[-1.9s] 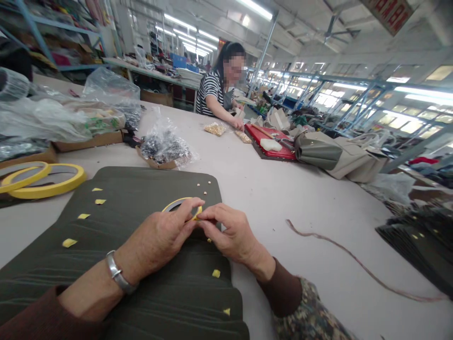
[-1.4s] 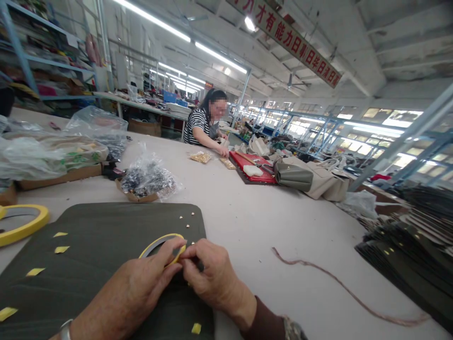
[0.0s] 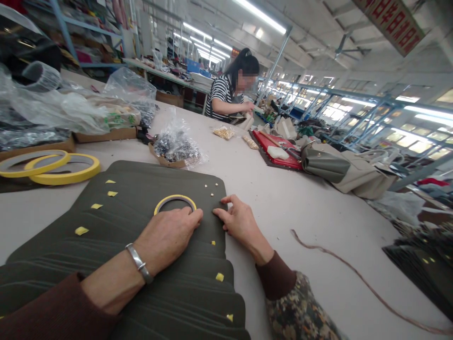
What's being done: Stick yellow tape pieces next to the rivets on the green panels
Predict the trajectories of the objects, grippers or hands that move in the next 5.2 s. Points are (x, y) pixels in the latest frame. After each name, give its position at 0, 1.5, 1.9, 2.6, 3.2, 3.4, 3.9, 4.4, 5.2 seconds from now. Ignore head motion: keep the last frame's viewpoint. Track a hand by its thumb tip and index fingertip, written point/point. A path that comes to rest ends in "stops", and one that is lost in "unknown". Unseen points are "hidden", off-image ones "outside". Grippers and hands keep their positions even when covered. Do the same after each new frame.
yellow tape roll: (175, 208) (184, 206) (185, 198) (180, 205) (179, 205) (180, 206) (187, 208) (186, 206) (178, 205)
small yellow tape piece: hidden hidden (217, 204) (212, 218) (207, 230) (206, 228) hidden hidden hidden
left hand: (195, 221)/(194, 228) (200, 213)/(198, 220) (202, 211)/(201, 215) (195, 221)/(196, 228) (195, 220)/(196, 227) (195, 220)/(197, 227) (198, 219)/(208, 204) (202, 215)/(201, 219) (195, 219)/(197, 223)
right hand: (217, 210)/(218, 206) (211, 216)/(205, 219) (219, 205)/(216, 207) (212, 230)/(209, 235) (212, 231)/(209, 234) (209, 229)/(207, 233) (211, 219)/(205, 214) (213, 217)/(208, 220) (214, 207)/(212, 210)

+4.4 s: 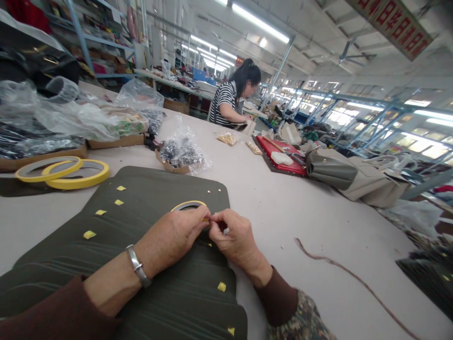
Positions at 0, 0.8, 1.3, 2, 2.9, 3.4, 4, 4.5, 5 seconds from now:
yellow tape roll: (190, 212) (182, 210) (181, 210) (180, 203) (185, 210) (176, 207) (176, 203) (175, 203) (189, 207)
small yellow tape piece: hidden hidden hidden hidden hidden (208, 216) (209, 215) (209, 221) (208, 226)
left hand: (205, 221)/(204, 225) (198, 225)/(200, 229) (199, 226)/(199, 230) (196, 216)/(199, 219) (201, 217)/(200, 221) (193, 219)/(195, 223) (194, 217)/(195, 222) (194, 215)/(195, 221) (200, 214)/(208, 206)
right hand: (216, 223)/(210, 226) (217, 213)/(215, 216) (217, 213)/(216, 216) (217, 215)/(211, 214) (211, 219)/(205, 222) (210, 215)/(209, 218) (214, 212)/(214, 210) (209, 220)/(206, 225) (213, 212)/(209, 211)

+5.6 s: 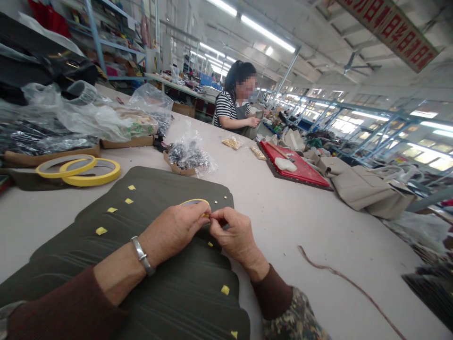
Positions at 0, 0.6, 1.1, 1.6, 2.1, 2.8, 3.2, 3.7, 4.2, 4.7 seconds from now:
yellow tape roll: (194, 210) (193, 199) (183, 206) (184, 205) (184, 201) (189, 202) (188, 201) (184, 196) (196, 207) (195, 211)
left hand: (206, 217)/(207, 220) (206, 210)/(205, 216) (199, 219)/(202, 223) (201, 219)/(202, 223) (200, 211)/(201, 217) (201, 216)/(201, 224) (202, 215)/(200, 221) (199, 208)/(201, 211) (208, 215)/(218, 205) (207, 220)/(215, 209)
right hand: (216, 220)/(210, 223) (214, 204)/(214, 207) (217, 201)/(217, 207) (217, 200)/(216, 197) (217, 202)/(214, 205) (220, 205)/(222, 198) (220, 204)/(215, 197) (225, 209)/(217, 202) (221, 209)/(213, 205) (220, 222)/(212, 218)

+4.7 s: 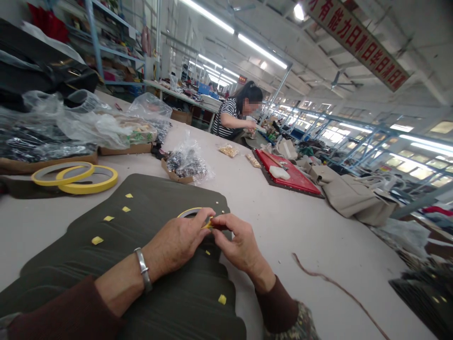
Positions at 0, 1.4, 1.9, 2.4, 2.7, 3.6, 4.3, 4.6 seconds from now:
left hand: (205, 229)/(213, 218) (205, 233)/(205, 240) (208, 233)/(207, 240) (210, 235)/(209, 242) (213, 231)/(218, 227) (214, 231)/(213, 238) (206, 233)/(204, 238) (206, 234)/(205, 239)
right hand: (218, 230)/(211, 226) (224, 239)/(222, 243) (226, 239)/(227, 243) (221, 241)/(224, 253) (223, 232)/(219, 231) (225, 225)/(225, 227) (225, 229)/(222, 232) (227, 224)/(227, 219)

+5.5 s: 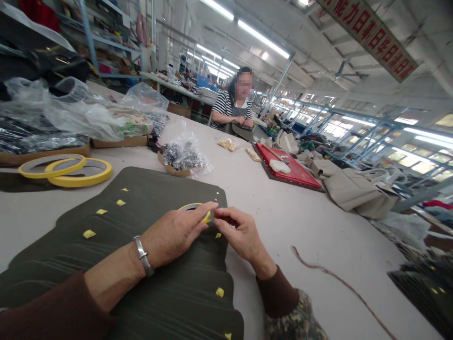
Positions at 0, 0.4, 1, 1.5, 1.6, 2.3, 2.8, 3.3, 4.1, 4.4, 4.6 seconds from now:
yellow tape roll: (193, 213) (194, 212) (190, 205) (187, 206) (187, 206) (186, 206) (190, 205) (194, 212) (192, 207) (185, 206) (185, 205)
small yellow tape piece: hidden hidden (225, 210) (219, 213) (218, 220) (214, 225) (211, 232) hidden hidden hidden hidden
left hand: (205, 223)/(216, 208) (205, 222)/(210, 218) (203, 214)/(201, 218) (200, 217)/(201, 222) (199, 218)/(201, 223) (200, 219)/(201, 222) (202, 213)/(204, 216) (203, 221)/(213, 206) (205, 217)/(205, 223) (200, 220)/(199, 225) (200, 220)/(199, 225)
right hand: (217, 221)/(212, 216) (214, 222)/(209, 225) (224, 210)/(221, 211) (221, 214)/(219, 216) (219, 219)/(217, 222) (218, 223)/(218, 224) (211, 227)/(217, 239) (213, 221)/(207, 221) (220, 210)/(219, 212) (218, 212)/(217, 215) (217, 212)/(215, 215)

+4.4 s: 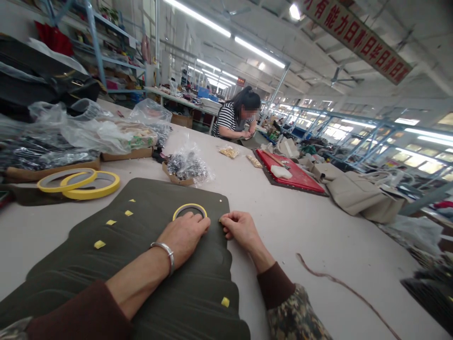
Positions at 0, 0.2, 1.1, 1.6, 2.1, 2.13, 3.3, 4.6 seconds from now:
small yellow tape piece: (220, 220) hidden hidden (217, 234) (217, 234) (217, 234) (217, 234) hidden
left hand: (204, 229)/(203, 233) (204, 229)/(203, 234) (205, 227)/(203, 233) (204, 220)/(207, 224) (208, 224)/(212, 215) (208, 225)/(212, 216) (202, 228)/(202, 235) (207, 227)/(214, 213)
right hand: (221, 220)/(220, 223) (221, 220)/(219, 223) (220, 215)/(217, 217) (224, 220)/(221, 222) (216, 225)/(210, 224) (216, 225)/(210, 225) (225, 223)/(221, 227) (216, 225)/(210, 221)

